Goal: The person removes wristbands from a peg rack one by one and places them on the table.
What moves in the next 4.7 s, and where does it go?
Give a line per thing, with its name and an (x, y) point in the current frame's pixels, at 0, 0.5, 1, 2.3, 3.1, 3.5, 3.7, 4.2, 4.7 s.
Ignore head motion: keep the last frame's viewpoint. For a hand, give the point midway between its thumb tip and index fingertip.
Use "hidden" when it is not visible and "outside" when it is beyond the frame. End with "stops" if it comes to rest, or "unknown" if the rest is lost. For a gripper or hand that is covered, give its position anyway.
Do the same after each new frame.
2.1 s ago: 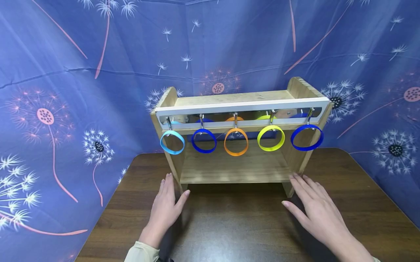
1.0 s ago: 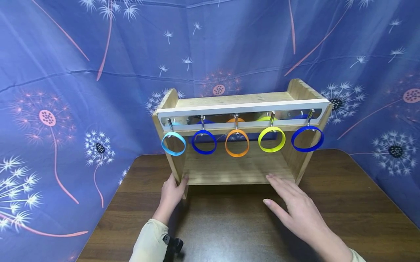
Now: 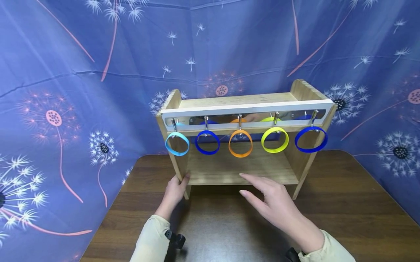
light blue wristband: (177, 144) (177, 144) (177, 144) (177, 144) (177, 145) (177, 145) (175, 149) (178, 159) (184, 164)
right hand: (245, 186) (227, 180) (210, 173) (192, 156) (187, 155) (188, 151) (189, 151) (194, 160) (199, 166)

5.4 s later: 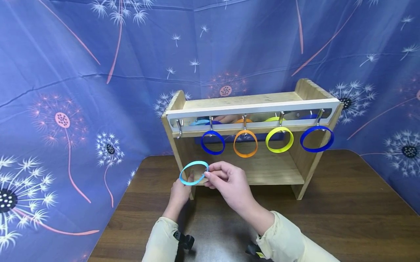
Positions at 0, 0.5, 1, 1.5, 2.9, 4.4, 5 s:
light blue wristband: (194, 173) (199, 179) (203, 183) (205, 190) (209, 214) (211, 217) (211, 218)
right hand: (209, 175) (213, 181) (217, 186) (219, 192) (220, 214) (225, 220) (222, 207)

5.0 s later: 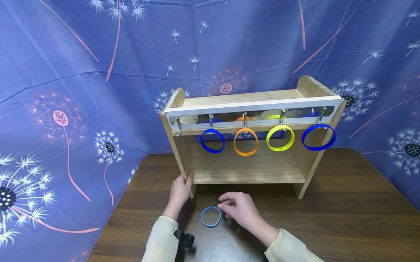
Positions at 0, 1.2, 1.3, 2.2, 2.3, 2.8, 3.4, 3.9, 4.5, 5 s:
right hand: (222, 206) (222, 189) (222, 189) (223, 180) (224, 178) (225, 168) (225, 158) (223, 155) (224, 153) (226, 152)

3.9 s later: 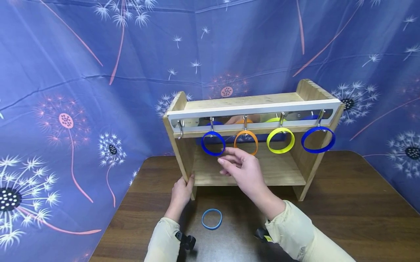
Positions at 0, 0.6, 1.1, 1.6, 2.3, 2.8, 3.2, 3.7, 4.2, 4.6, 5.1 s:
dark blue wristband: (213, 143) (214, 144) (214, 144) (215, 146) (217, 154) (221, 162) (226, 170) (229, 179) (232, 187) (235, 194) (236, 202)
right hand: (224, 157) (224, 155) (227, 154) (229, 156) (231, 164) (235, 172) (240, 179) (243, 187) (245, 195) (248, 201) (249, 208)

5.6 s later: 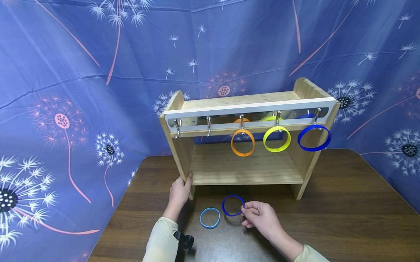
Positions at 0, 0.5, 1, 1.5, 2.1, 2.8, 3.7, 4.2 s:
dark blue wristband: (234, 206) (232, 210) (232, 215) stops
right hand: (246, 212) (245, 216) (245, 221) (245, 222) (246, 223) (251, 203) (254, 179) (254, 172)

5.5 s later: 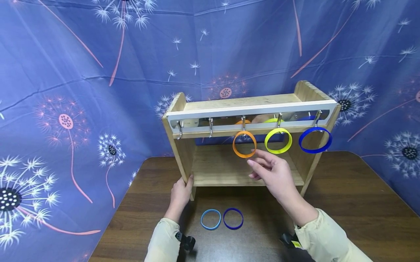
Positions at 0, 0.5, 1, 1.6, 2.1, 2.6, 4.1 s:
orange wristband: (245, 144) (245, 144) (245, 145) (245, 145) (245, 146) (248, 146) (257, 175)
right hand: (254, 158) (252, 157) (253, 157) (256, 156) (257, 156) (260, 156) (270, 185)

